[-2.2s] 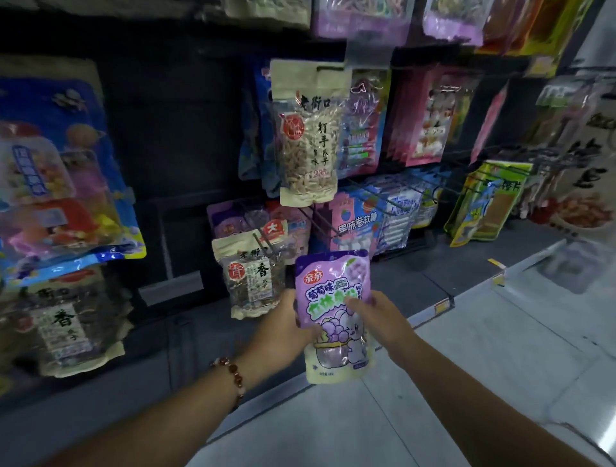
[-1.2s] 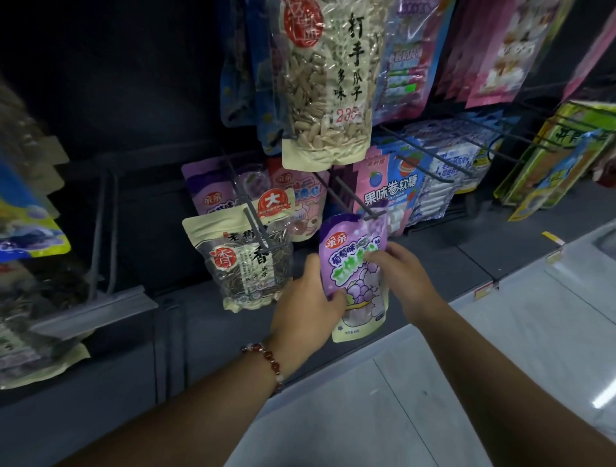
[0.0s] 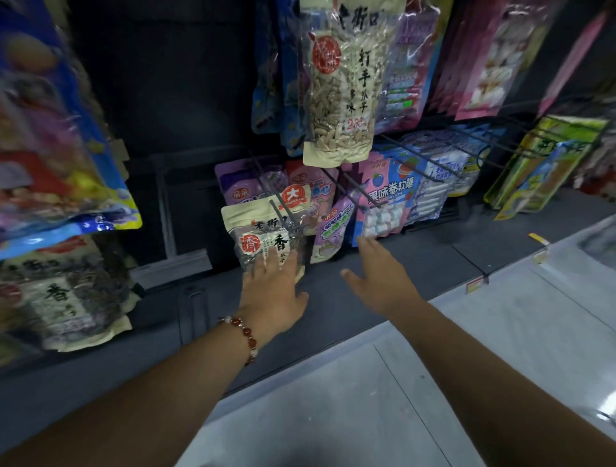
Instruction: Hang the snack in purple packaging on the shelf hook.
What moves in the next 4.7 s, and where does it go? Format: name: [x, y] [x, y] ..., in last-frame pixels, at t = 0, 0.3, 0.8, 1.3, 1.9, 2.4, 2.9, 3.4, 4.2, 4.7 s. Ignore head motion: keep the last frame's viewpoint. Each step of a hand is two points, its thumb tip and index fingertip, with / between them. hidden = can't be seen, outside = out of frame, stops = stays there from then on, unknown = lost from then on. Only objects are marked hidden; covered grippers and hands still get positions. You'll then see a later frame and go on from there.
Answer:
bag of dark sunflower seeds with red badge: [270, 238] [270, 238] [270, 238] [277, 242] [280, 285] [312, 336] [200, 439] outside outside outside
blue gumball machine candy bag: [43, 135] [43, 135] [43, 135] [43, 135] [43, 135] [43, 135] [43, 135] [43, 135] [27, 131] outside
left hand: [306, 288]/[292, 244] [269, 309]/[255, 256] [273, 265]/[260, 211] [254, 228]/[252, 203] [251, 252]/[265, 237] [286, 301]/[296, 287] [150, 342]/[144, 361] outside outside unknown
right hand: [342, 268]/[359, 233] [314, 284]/[327, 237] [301, 246]/[303, 202] [301, 219]/[293, 178] [316, 237]/[305, 209] [339, 260]/[341, 267] [234, 315]/[237, 295] outside [34, 189]/[100, 175] outside/[32, 184]

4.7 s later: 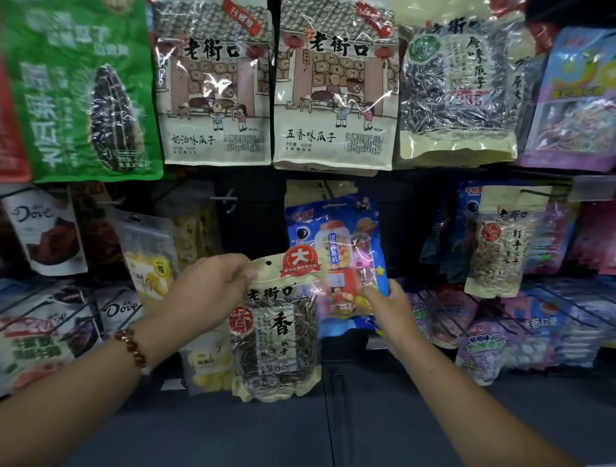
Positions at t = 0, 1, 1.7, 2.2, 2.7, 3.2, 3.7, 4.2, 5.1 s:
bag of dark sunflower seeds with red badge: [276, 327] hidden hidden hidden hidden [329, 271] [322, 254] [326, 249] [317, 255]
blue gumball machine candy bag: [339, 265] hidden hidden hidden hidden [404, 348] [399, 345] [385, 360] [439, 429]

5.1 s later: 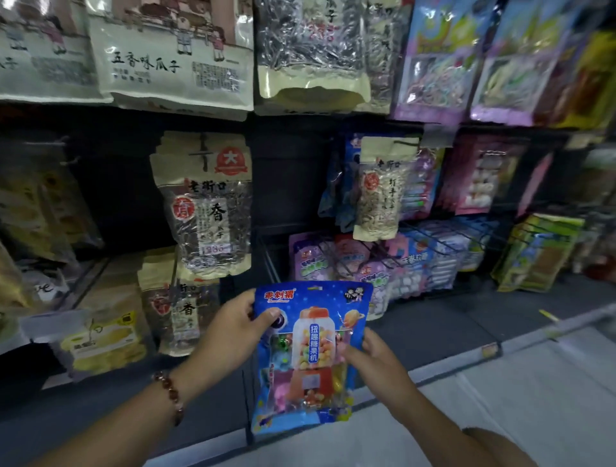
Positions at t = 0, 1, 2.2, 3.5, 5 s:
blue gumball machine candy bag: [310, 354] [519, 190] [488, 160] [488, 160] hidden
bag of pale sunflower seeds: [383, 189] [383, 189] [383, 189] [423, 205] [184, 394]
left hand: [277, 307]/[280, 298] [488, 164]/[488, 156] [409, 208]/[412, 172] [417, 228]/[420, 186] [140, 358]/[135, 370]
right hand: [339, 347]/[334, 334] [503, 191]/[527, 161] [430, 211]/[431, 176] [442, 200]/[441, 202] [191, 348]/[200, 350]

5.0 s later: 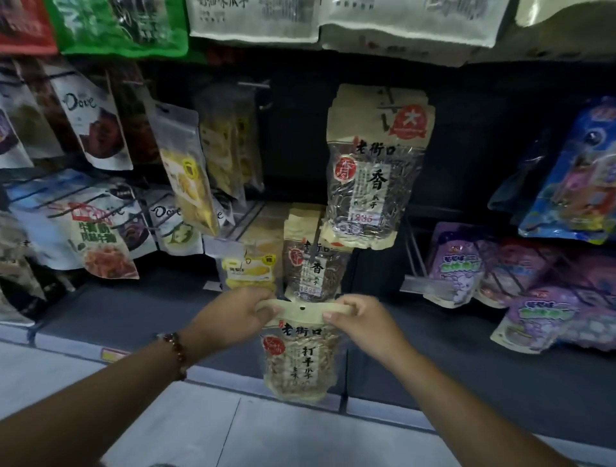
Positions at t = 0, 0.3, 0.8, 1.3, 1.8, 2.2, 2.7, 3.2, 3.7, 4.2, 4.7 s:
bag of pale sunflower seeds: [303, 350] [307, 325] [309, 298] [315, 296] [314, 290] stops
left hand: [279, 304]/[273, 313] [291, 277]/[284, 286] [290, 260]/[286, 271] [295, 257]/[295, 266] [296, 250]/[295, 254] [295, 250]/[295, 243] [275, 294]/[270, 260] [204, 326]/[202, 286] [67, 295]/[59, 251] [8, 161]/outside [312, 194]/[308, 136]
right hand: [321, 313]/[329, 318] [331, 289]/[336, 295] [324, 265]/[329, 271] [330, 262]/[334, 268] [329, 259]/[333, 264] [330, 261]/[335, 263] [323, 295]/[345, 267] [291, 335]/[305, 293] [151, 317]/[160, 260] [82, 205]/[89, 135] [410, 219]/[418, 148]

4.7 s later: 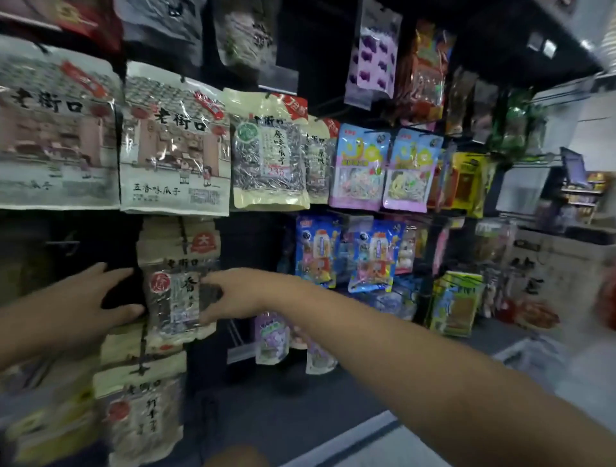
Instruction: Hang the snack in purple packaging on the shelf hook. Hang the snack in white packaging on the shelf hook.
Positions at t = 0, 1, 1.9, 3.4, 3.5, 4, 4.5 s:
left hand: [135, 314]/[124, 270] outside outside outside outside outside outside
right hand: [202, 314]/[202, 273] outside outside outside outside outside outside

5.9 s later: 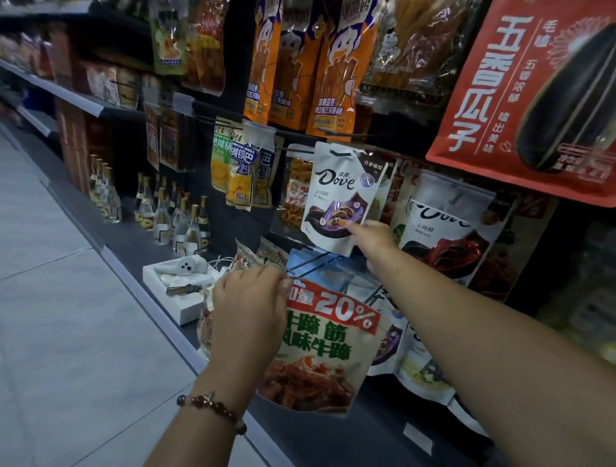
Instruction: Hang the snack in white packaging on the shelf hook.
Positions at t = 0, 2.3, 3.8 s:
white beef tendon snack pouch with red 20% banner: [313, 347] hidden [354, 211]
white and purple Dove chocolate pouch: [341, 198] hidden [434, 438]

